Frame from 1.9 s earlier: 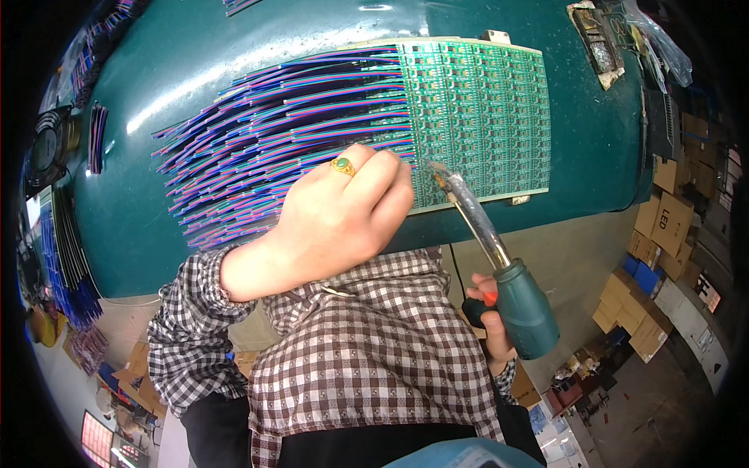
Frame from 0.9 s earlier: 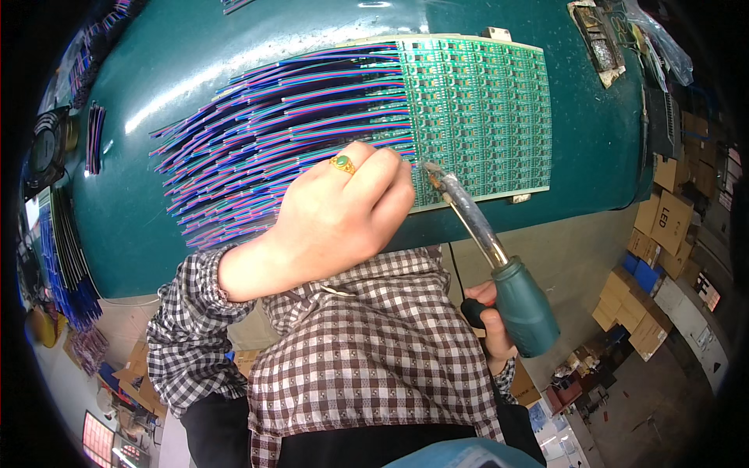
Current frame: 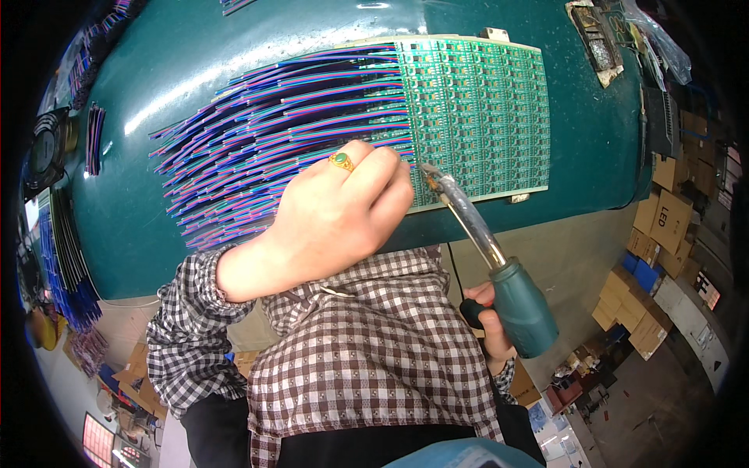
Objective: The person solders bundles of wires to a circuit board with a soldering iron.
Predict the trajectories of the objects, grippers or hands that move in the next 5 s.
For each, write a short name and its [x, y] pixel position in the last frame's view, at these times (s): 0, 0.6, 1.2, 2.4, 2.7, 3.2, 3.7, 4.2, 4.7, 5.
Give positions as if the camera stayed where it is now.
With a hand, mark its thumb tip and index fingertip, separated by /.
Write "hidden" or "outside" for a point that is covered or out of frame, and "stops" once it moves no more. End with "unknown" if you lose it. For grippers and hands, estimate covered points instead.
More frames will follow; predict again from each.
green soldering gun: [511, 283] [515, 283] [514, 282] [515, 285] [510, 283] [508, 283] [527, 278] [583, 221] [578, 211] [576, 221]
multicolored ribbon wire: hidden hidden hidden hidden hidden hidden hidden hidden [301, 16] [307, 32]
left hand: [374, 199]/[400, 167] [381, 191]/[393, 173] [376, 194]/[400, 170] [370, 196]/[395, 172] [371, 196]/[396, 169] [382, 192]/[392, 173] [378, 194]/[393, 171] [273, 37]/[289, 16] [279, 24]/[279, 15] [288, 39]/[281, 33]
right hand: [460, 315]/[489, 273] [466, 316]/[490, 275] [465, 316]/[493, 273] [466, 317]/[487, 278] [461, 317]/[489, 274] [458, 317]/[489, 274] [490, 314]/[493, 275] [583, 253]/[552, 214] [577, 243]/[550, 210] [577, 250]/[549, 217]

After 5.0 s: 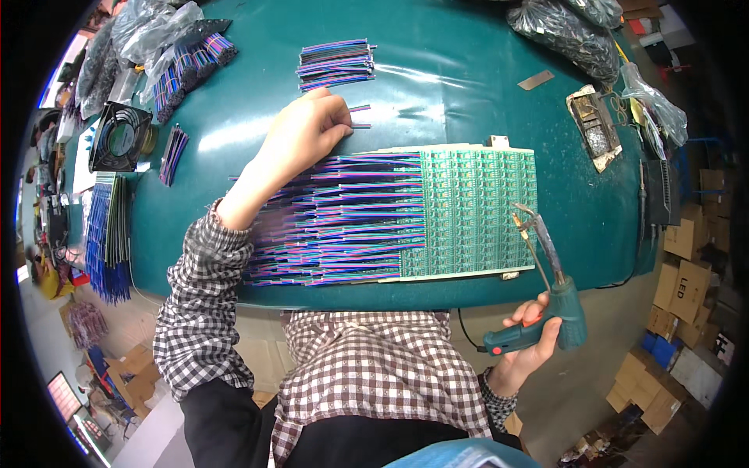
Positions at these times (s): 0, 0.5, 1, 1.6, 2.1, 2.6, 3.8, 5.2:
green soldering gun: [564, 295] [564, 303] [546, 325] [516, 346] [502, 348] [499, 347] [502, 350] [503, 351]
multicolored ribbon wire: [359, 126] [354, 122] [418, 244] stops
multicolored ribbon wire: [357, 108] [336, 113] stops
left hand: [345, 129]/[340, 123] [340, 118]/[335, 113] [390, 276]/[412, 249] [399, 275]/[414, 251] [400, 279]/[414, 255] [400, 278]/[414, 255] [395, 278]/[417, 255] [393, 277]/[415, 254]
right hand: [562, 319]/[542, 293] [558, 330]/[538, 299] [532, 352]/[524, 318] [486, 375]/[491, 342] [457, 372]/[484, 341] [452, 370]/[481, 340] [456, 373]/[485, 342] [459, 375]/[484, 345]

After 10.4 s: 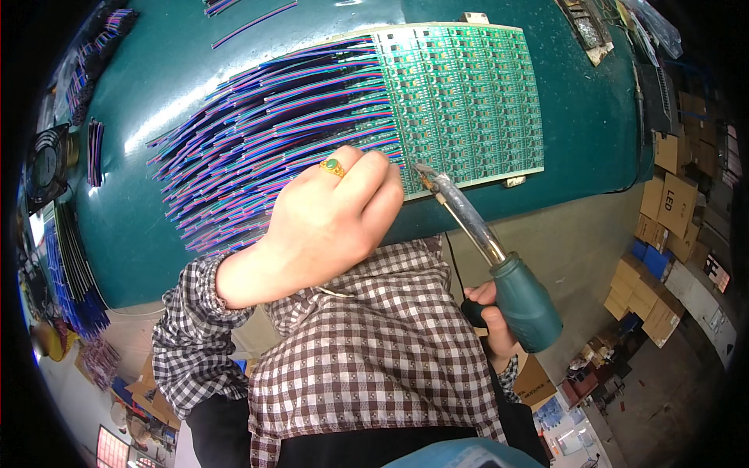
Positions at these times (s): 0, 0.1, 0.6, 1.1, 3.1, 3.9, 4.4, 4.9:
green soldering gun: [514, 277] [514, 278] [638, 212] [638, 151] [525, 273] [515, 272] stops
multicolored ribbon wire: [254, 22] [254, 22] [254, 22] [274, 10] [400, 167] stops
right hand: [465, 312]/[493, 270] [464, 313]/[492, 270] [622, 228]/[613, 196] [632, 162]/[616, 143] [493, 311]/[490, 281] [471, 308]/[496, 266] [473, 311]/[494, 270] [488, 306]/[486, 291]

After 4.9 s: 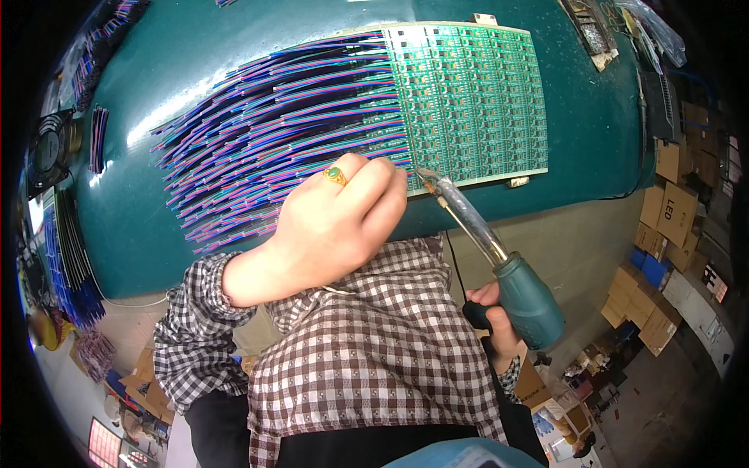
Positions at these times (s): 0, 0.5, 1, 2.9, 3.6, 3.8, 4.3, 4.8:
green soldering gun: [516, 277] [512, 278] [518, 281] [518, 283] [514, 280] [514, 280] [524, 277] [554, 254]
right hand: [485, 309]/[484, 294] [468, 311]/[492, 273] [490, 312]/[485, 290] [475, 316]/[494, 274] [469, 314]/[491, 276] [470, 315]/[491, 279] [497, 312]/[496, 270] [548, 292]/[522, 248]

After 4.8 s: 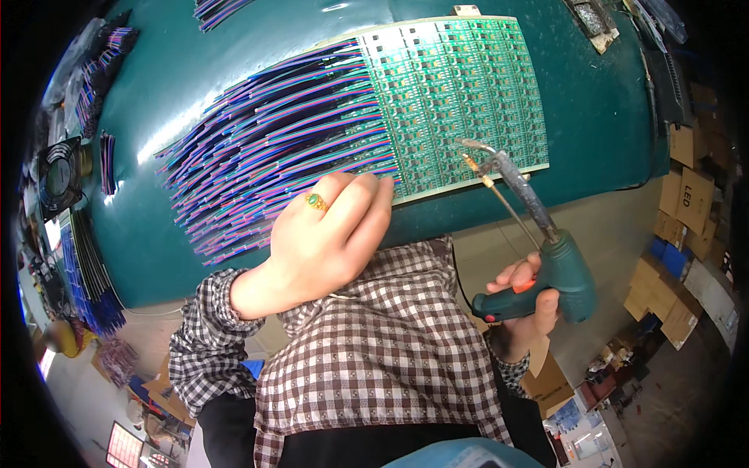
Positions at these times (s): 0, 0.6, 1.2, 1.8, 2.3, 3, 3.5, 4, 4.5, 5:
green soldering gun: [561, 253] [597, 204] [595, 205] [591, 205] [587, 211] [577, 239] [552, 266] [527, 279] [518, 278] [520, 279]
multicolored ribbon wire: hidden hidden hidden [264, 34] [299, 46] [389, 173] [398, 177] stops
multicolored ribbon wire: hidden hidden hidden [253, 23] [238, 43] stops
left hand: [366, 214]/[386, 182] [223, 43]/[220, 33] [254, 19]/[245, 15] [248, 42]/[247, 31] [286, 47]/[279, 42] [365, 215]/[392, 183] [380, 215]/[392, 185] stops
right hand: [554, 294]/[528, 247] [605, 243]/[566, 202] [602, 238]/[568, 202] [594, 241]/[562, 204] [592, 240]/[560, 210] [578, 276]/[546, 238] [538, 307]/[523, 259] [498, 316]/[496, 281] [475, 313]/[494, 275] [478, 312]/[496, 277]

